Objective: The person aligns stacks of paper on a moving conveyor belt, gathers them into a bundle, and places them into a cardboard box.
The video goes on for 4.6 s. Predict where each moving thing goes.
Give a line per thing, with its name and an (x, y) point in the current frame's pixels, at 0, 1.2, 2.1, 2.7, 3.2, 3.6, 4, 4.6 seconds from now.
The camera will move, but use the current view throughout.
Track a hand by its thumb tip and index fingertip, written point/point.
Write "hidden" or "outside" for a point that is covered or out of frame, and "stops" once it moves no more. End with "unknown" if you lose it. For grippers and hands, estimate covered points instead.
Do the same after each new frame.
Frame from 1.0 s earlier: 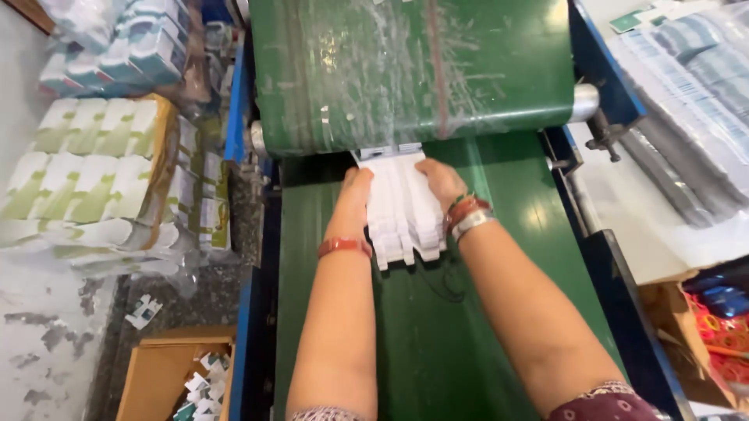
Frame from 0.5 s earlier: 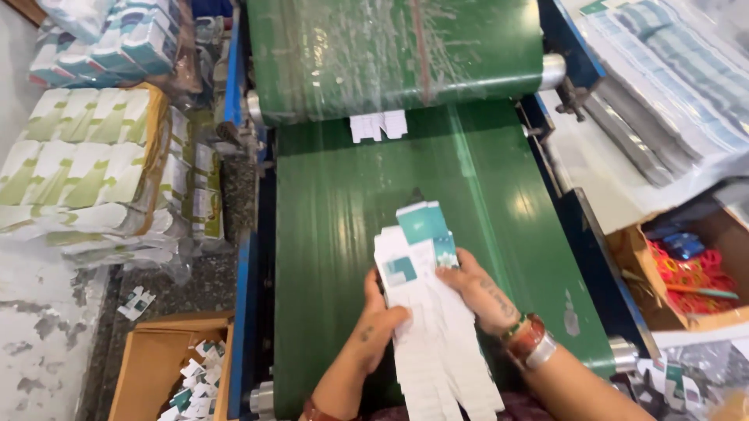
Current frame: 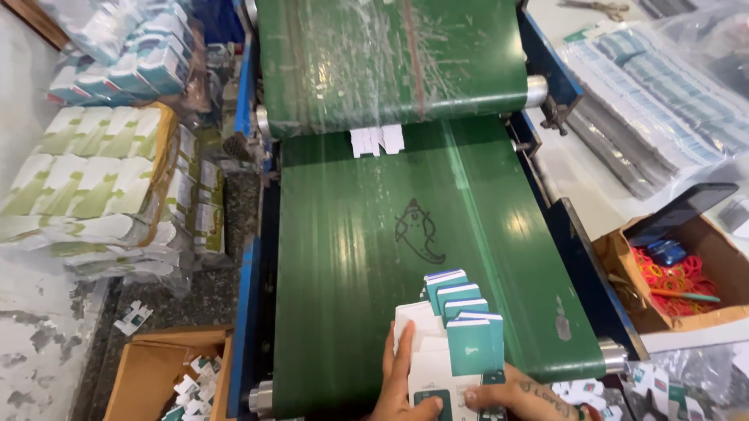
stack of white and teal flat paper cartons: (448, 357) (450, 272) (405, 257) (400, 255) (402, 257) (401, 261) stops
left hand: (437, 394)/(411, 325) (434, 307)/(398, 237) (412, 284)/(423, 208) (412, 274)/(425, 194) (400, 283)/(399, 208) (402, 256)/(391, 208) (344, 307)/(349, 278) (303, 260)/(307, 248)
right hand: (473, 386)/(454, 359) (431, 314)/(431, 281) (421, 250)/(439, 202) (426, 279)/(424, 210) (418, 283)/(407, 222) (407, 292)/(393, 227) (404, 291)/(390, 230) (421, 300)/(410, 218)

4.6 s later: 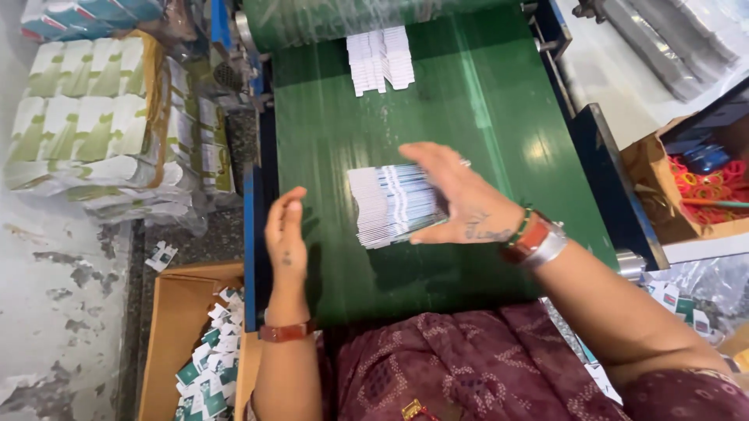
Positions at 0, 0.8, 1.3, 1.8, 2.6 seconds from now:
stack of white and teal flat paper cartons: (400, 205) (406, 182) (420, 167) (403, 177) outside
left hand: (298, 205)/(303, 193) (351, 167)/(360, 140) (438, 173)/(406, 127) (366, 180)/(357, 147) (457, 229)/(450, 182)
right hand: (418, 242)/(405, 154) (429, 214)/(441, 136) (448, 187)/(491, 97) (435, 216)/(434, 146) (722, 228)/outside

